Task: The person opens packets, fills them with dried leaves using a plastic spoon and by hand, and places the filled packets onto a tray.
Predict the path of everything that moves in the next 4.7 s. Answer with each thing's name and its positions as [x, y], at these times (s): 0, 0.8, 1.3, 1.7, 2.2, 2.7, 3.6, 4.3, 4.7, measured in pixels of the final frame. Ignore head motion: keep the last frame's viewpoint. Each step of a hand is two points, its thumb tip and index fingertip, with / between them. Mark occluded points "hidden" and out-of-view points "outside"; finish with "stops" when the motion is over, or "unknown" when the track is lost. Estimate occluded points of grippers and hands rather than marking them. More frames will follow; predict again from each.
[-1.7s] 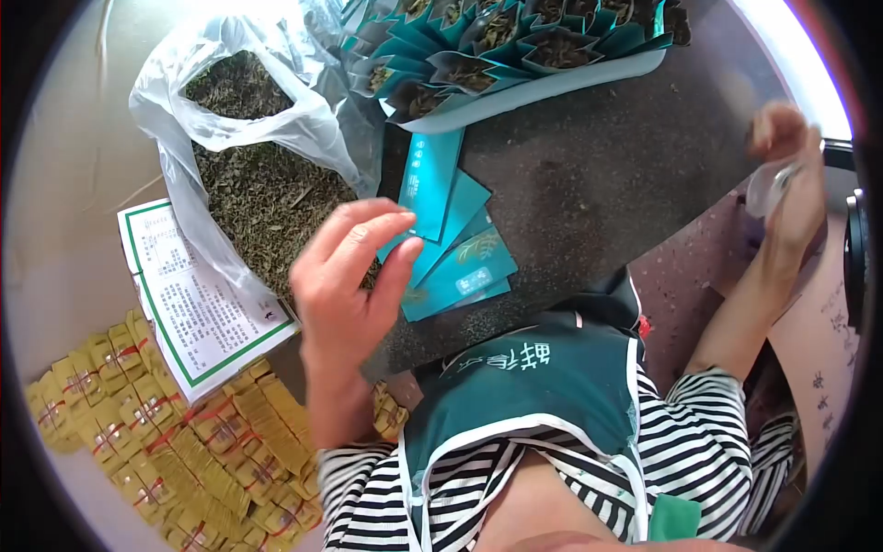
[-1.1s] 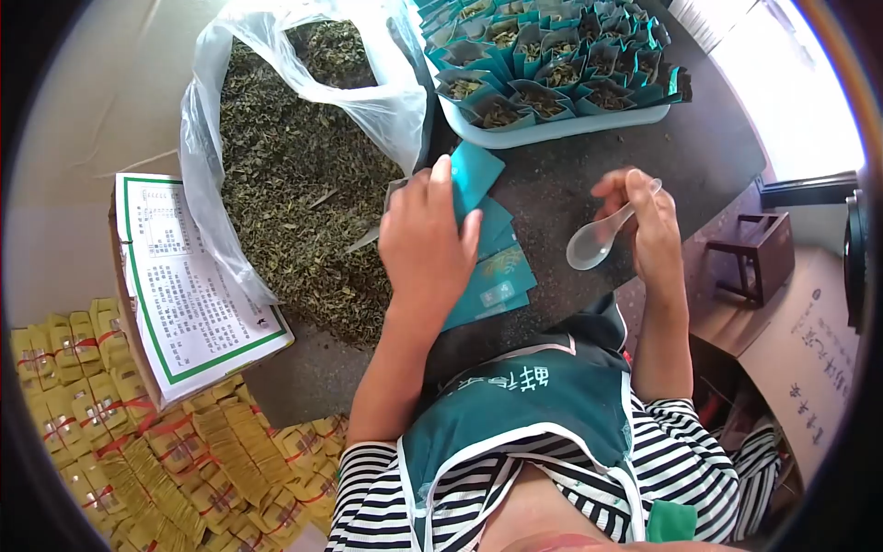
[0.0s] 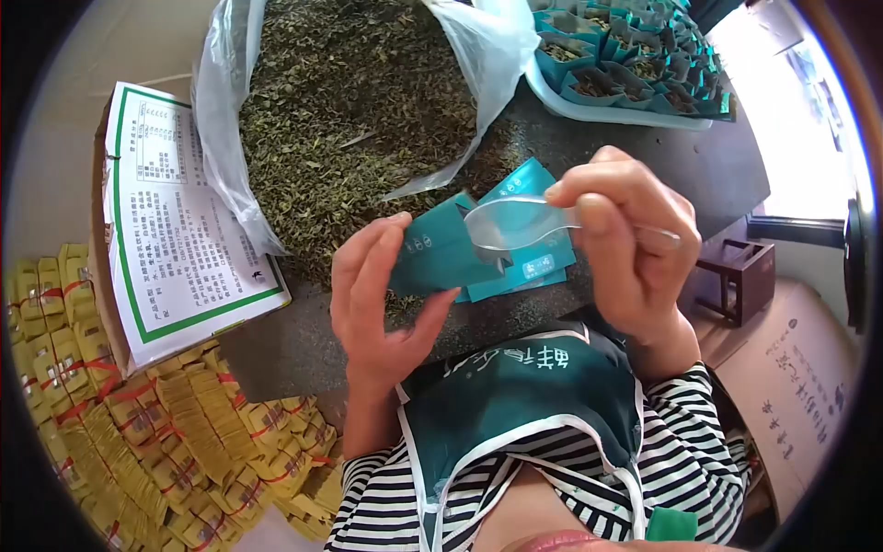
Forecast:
clear plastic spoon: [552, 221] [402, 254] [338, 182] [333, 145] [330, 121] [312, 140] [350, 122] [303, 138] [300, 214]
teal foil packet: [441, 248] [373, 273] [314, 250] [312, 250] [306, 246] [302, 237] [293, 243] [296, 241] [308, 245]
left hand: [447, 279]/[397, 218] [400, 300]/[365, 235] [328, 276]/[295, 231] [337, 265]/[291, 232] [333, 253]/[284, 230] [325, 237]/[272, 228] [318, 244]/[270, 237] [322, 241]/[273, 233] [336, 242]/[283, 232]
right hand: [588, 195]/[563, 193] [422, 238]/[430, 247] [355, 122]/[360, 165] [366, 61]/[376, 59] [325, 101]/[331, 114] [300, 105]/[315, 133] [345, 103]/[355, 98] [294, 100]/[309, 121] [285, 195]/[305, 204]

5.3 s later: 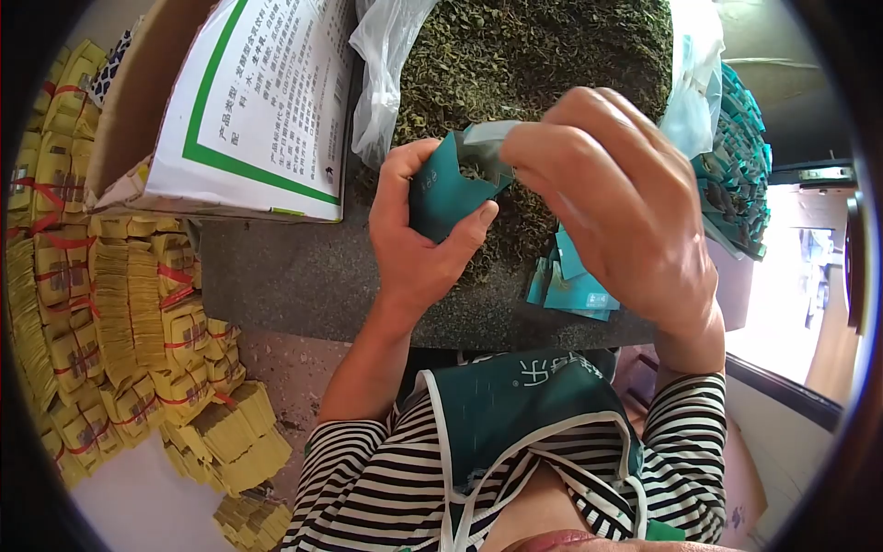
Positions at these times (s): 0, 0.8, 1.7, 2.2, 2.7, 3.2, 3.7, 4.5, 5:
clear plastic spoon: [494, 134] [664, 293] hidden hidden hidden [713, 332] [717, 294] [726, 259] [728, 269]
teal foil packet: [453, 186] [618, 261] [788, 308] [771, 250] [767, 245] [767, 245] hidden hidden hidden
teal foil packet: [571, 251] [571, 251] [571, 251] [571, 251] [590, 232] [566, 224] [565, 255] [540, 259] [531, 261]
left hand: [489, 206]/[442, 150] [602, 282]/[584, 208] [754, 246]/[754, 232] [755, 245]/[768, 240] [647, 302]/[670, 271] [599, 272]/[635, 230] [633, 312]/[656, 226] [583, 299]/[595, 213] [587, 303]/[603, 218]
right hand: [532, 169]/[524, 146] [638, 302]/[665, 269] [783, 322]/[779, 325] [766, 252]/[766, 254] [756, 271]/[754, 265] [743, 299]/[726, 292] [763, 291]/[733, 264] [784, 266]/[732, 255] [779, 265]/[725, 265]

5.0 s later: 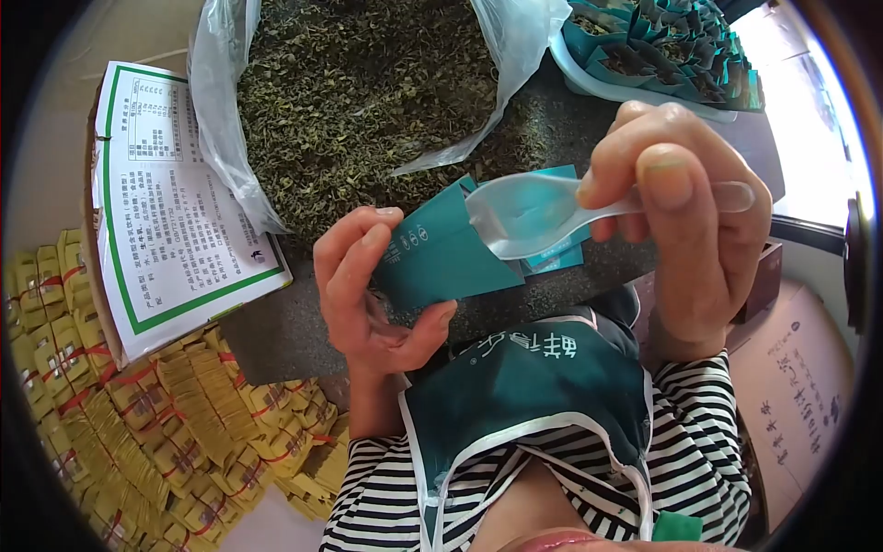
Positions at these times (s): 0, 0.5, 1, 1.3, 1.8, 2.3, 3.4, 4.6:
clear plastic spoon: [573, 208] [480, 231] [432, 258] [388, 269] [389, 266] [343, 192] [318, 124] [327, 103]
teal foil packet: [444, 248] [426, 263] [397, 288] [372, 283] [368, 279] [300, 294] [298, 235] [293, 225]
left hand: [455, 299]/[378, 222] [464, 326]/[387, 220] [449, 329]/[380, 240] [414, 316]/[364, 242] [399, 290]/[345, 256] [329, 301]/[277, 270] [326, 241]/[277, 216] [319, 229]/[269, 212]
right hand: [702, 148]/[603, 187] [472, 205]/[481, 234] [410, 217]/[433, 259] [393, 270]/[411, 266] [377, 242]/[404, 252] [340, 94]/[366, 160] [314, 66]/[332, 102] [316, 87]/[328, 80]

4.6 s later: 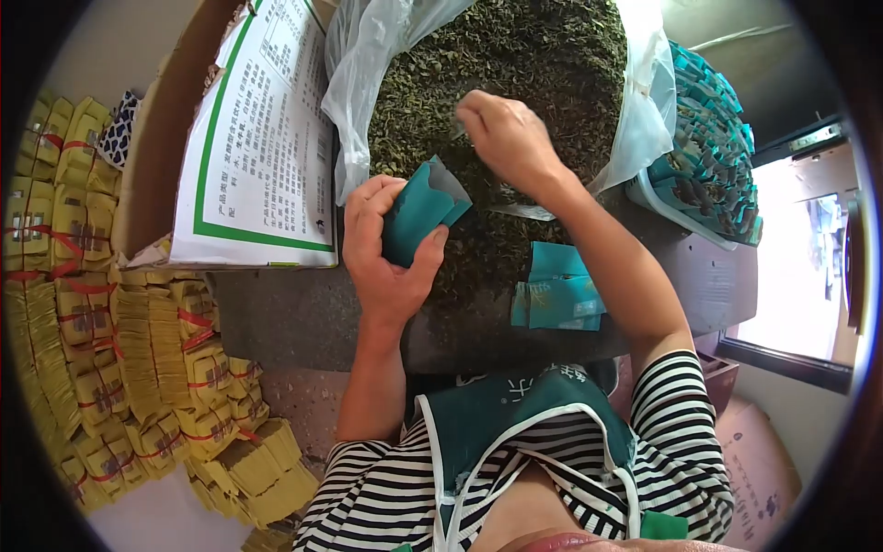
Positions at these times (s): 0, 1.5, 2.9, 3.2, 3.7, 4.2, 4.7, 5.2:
clear plastic spoon: [464, 124] [443, 198] [752, 362] [764, 331] [742, 333] [720, 334] [698, 334] [678, 325]
teal foil packet: [422, 211] [422, 224] [767, 314] [785, 283] [783, 254] [743, 235] hidden hidden
teal foil packet: [559, 262] [559, 262] [559, 262] [559, 262] [559, 262] [559, 262] [559, 262] [589, 254]
left hand: [438, 227]/[403, 188] [450, 236]/[412, 197] [714, 310]/[740, 280] [734, 279]/[754, 239] [733, 280]/[749, 233] [722, 295]/[751, 257] [599, 301]/[616, 259] [588, 277]/[608, 244]
right hand: [467, 106]/[471, 105] [487, 239]/[462, 217] [766, 331]/[766, 336] [782, 299]/[780, 307] [779, 264]/[775, 274] [737, 241]/[738, 253] [725, 295]/[712, 292] [711, 288]/[689, 285]

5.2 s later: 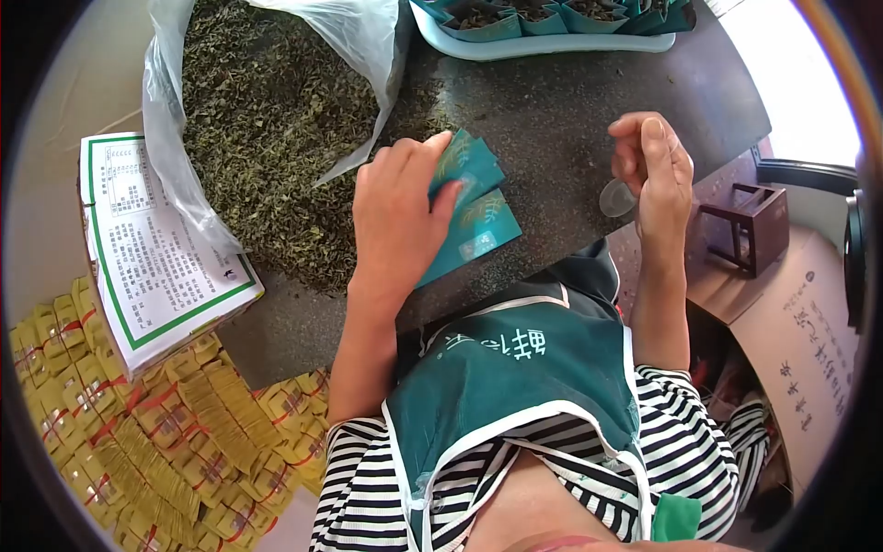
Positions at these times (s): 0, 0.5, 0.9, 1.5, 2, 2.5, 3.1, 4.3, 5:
clear plastic spoon: [621, 193] [570, 242] [510, 294] [426, 195] [253, 233] [239, 221] [279, 159] [232, 180] hidden
teal foil packet: [453, 159] [428, 194] [356, 189] [315, 221] [337, 239] [300, 239] [274, 268] [272, 245] [292, 213]
left hand: [452, 189]/[446, 141] [387, 209]/[405, 191] [262, 260]/[239, 188] [314, 290]/[256, 214] [339, 264]/[266, 219] [289, 268]/[248, 232] [271, 286]/[224, 272] [270, 266]/[231, 245] [290, 229]/[252, 203]
right hand: [648, 118]/[615, 128] [580, 159]/[552, 190] [414, 240]/[421, 258] [432, 68]/[403, 119] [226, 199]/[267, 211] [224, 203]/[259, 215] [258, 140]/[281, 136] [207, 138]/[235, 162] [219, 205]/[214, 195]

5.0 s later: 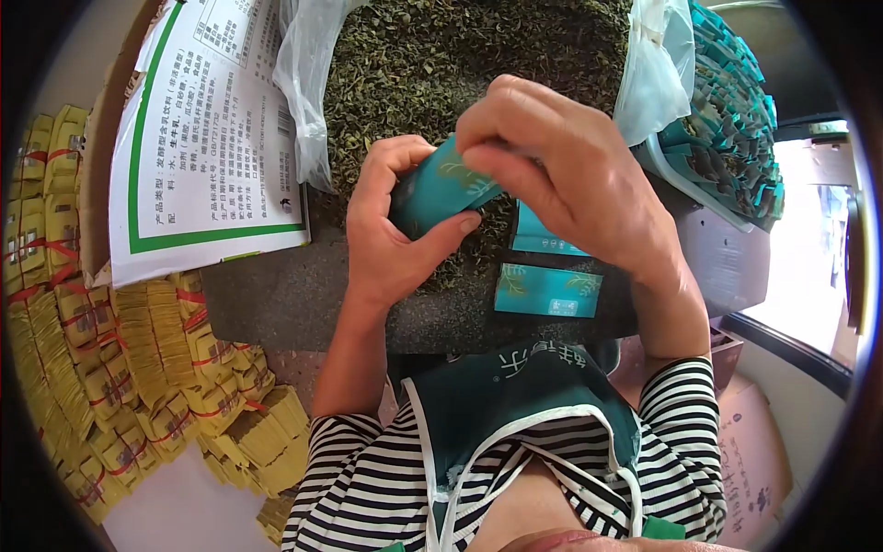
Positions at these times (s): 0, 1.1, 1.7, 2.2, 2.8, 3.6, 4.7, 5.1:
clear plastic spoon: hidden [410, 104] [457, 96] [364, 152] [640, 225] [765, 351] [781, 264] [759, 235]
teal foil packet: [441, 189] [342, 173] [370, 174] [380, 184] [435, 204] [764, 297] [781, 233] hidden
left hand: [472, 215]/[433, 157] [373, 205]/[309, 156] [399, 197]/[349, 162] [417, 206]/[363, 161] [417, 245]/[453, 163] [726, 293]/[740, 261] [749, 246]/[770, 207] [763, 277]/[791, 233]
right hand: [481, 151]/[482, 135] [419, 70]/[417, 92] [485, 32]/[473, 72] [419, 157]/[405, 148] [654, 247]/[654, 232] [778, 323]/[781, 315] [782, 248]/[788, 246] [751, 226]/[760, 223]

